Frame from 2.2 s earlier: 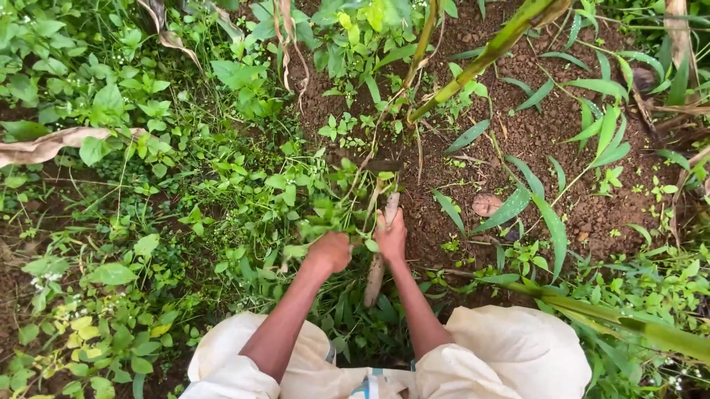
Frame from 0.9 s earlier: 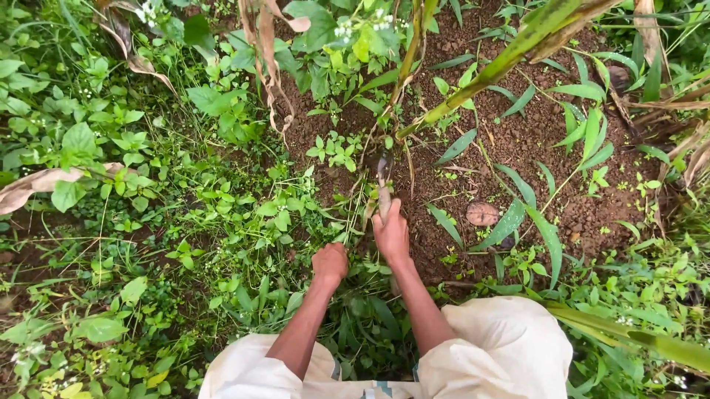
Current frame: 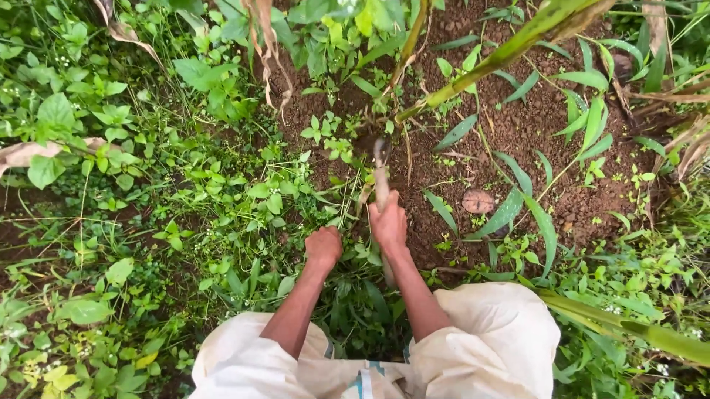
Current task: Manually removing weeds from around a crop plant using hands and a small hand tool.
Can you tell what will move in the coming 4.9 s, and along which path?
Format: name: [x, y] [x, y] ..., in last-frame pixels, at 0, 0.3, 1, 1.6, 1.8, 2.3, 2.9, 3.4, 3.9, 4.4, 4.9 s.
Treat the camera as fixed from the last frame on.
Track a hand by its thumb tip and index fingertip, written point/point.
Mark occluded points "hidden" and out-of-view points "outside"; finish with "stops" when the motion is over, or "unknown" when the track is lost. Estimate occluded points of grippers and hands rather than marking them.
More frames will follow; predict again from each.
small sickle with wooden handle: [382, 192] [397, 186] [390, 195] [381, 211] [394, 210] [413, 222] [433, 229] [433, 224] [425, 224] [429, 225] [436, 223]
bunch of long-stemmed leafy weeds: [347, 231] [348, 232] [345, 236] [344, 251] [344, 262] [357, 288] hidden hidden hidden hidden hidden
left hand: [338, 246]/[334, 251] [338, 245]/[334, 250] [334, 246]/[329, 251] [328, 261]/[324, 262] [325, 269]/[323, 271] [356, 228]/[340, 204] [354, 283]/[351, 281] [392, 181]/[368, 165] [380, 198]/[375, 191] [369, 195]/[377, 188] [378, 266]/[382, 261]
right hand: [377, 203]/[385, 196] [380, 192]/[388, 191] [382, 207]/[392, 197] [372, 230]/[383, 214] [381, 224]/[389, 211] [397, 230]/[402, 227] [416, 230]/[422, 227] [415, 230]/[420, 227] [410, 232]/[413, 230] [412, 232]/[414, 231] [419, 225]/[422, 223]

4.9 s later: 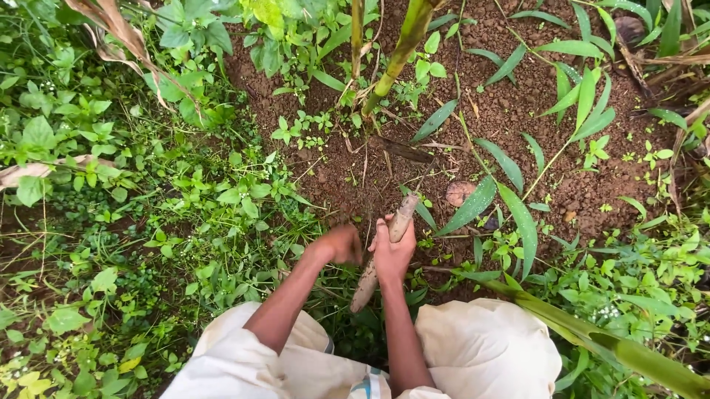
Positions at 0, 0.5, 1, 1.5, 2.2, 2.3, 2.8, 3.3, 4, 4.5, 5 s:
small sickle with wooden handle: [402, 217] [399, 221] [397, 223] [427, 243] [432, 284] [429, 288] [431, 313] [438, 347] [436, 348] [441, 351] [405, 329]
left hand: [353, 264]/[359, 258] [357, 192]/[342, 181] [349, 194]/[346, 195] [379, 259]/[380, 254] [395, 214]/[398, 215] [387, 223]/[392, 223] [407, 265]/[417, 248] [413, 244]/[416, 247] [405, 275]/[413, 271] [391, 260]/[395, 265] [327, 260]/[330, 260]
right hand: [384, 220]/[387, 218] [381, 227]/[383, 224] [378, 229]/[381, 225] [408, 239]/[412, 238] [412, 284]/[413, 281] [409, 286]/[411, 283] [409, 308]/[413, 306] [418, 340]/[418, 344] [413, 340]/[417, 341] [419, 344]/[423, 346] [385, 326]/[390, 325]

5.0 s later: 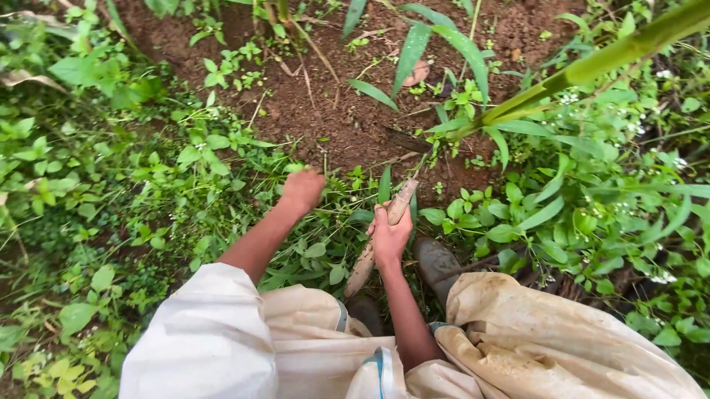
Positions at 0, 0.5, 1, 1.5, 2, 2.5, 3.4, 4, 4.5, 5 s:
small sickle with wooden handle: [399, 204] [430, 214] [408, 220] [415, 227] [433, 233] [416, 240] [422, 252] [394, 257] [368, 227] [376, 218]
small light-green fern: [310, 182] [310, 182] [310, 182] [310, 182] [310, 182] [310, 182] [310, 182] [313, 185] [316, 187] [328, 212]
left hand: [313, 191]/[316, 192] [350, 182]/[353, 184] [336, 210]/[337, 214] [321, 285]/[327, 262] [368, 222]/[373, 211] [353, 238]/[353, 237] [326, 246]/[326, 220] [329, 193]/[319, 176] [326, 186]/[322, 189] [329, 225]/[330, 234]
right hand: [380, 209]/[384, 206] [410, 222]/[417, 221] [393, 224]/[395, 226] [403, 233]/[401, 232] [420, 229]/[421, 234] [400, 242]/[399, 250] [405, 245]/[408, 251] [377, 256]/[375, 262] [353, 230]/[352, 234] [359, 223]/[361, 226]

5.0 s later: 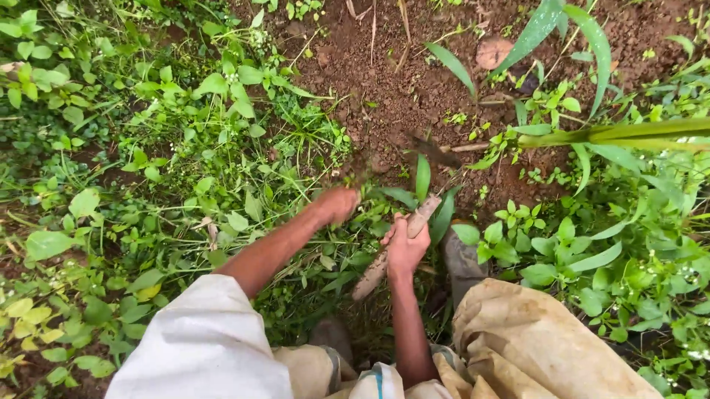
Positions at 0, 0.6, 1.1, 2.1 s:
small sickle with wooden handle: [420, 217] [441, 244] [434, 248] [443, 285]
left hand: [353, 206]/[351, 215] [375, 242]/[387, 212] [356, 213]/[356, 214] [366, 227]/[354, 231]
right hand: [399, 217]/[400, 221] [419, 236]/[421, 242] [415, 243]/[416, 249] [421, 282]/[420, 283]

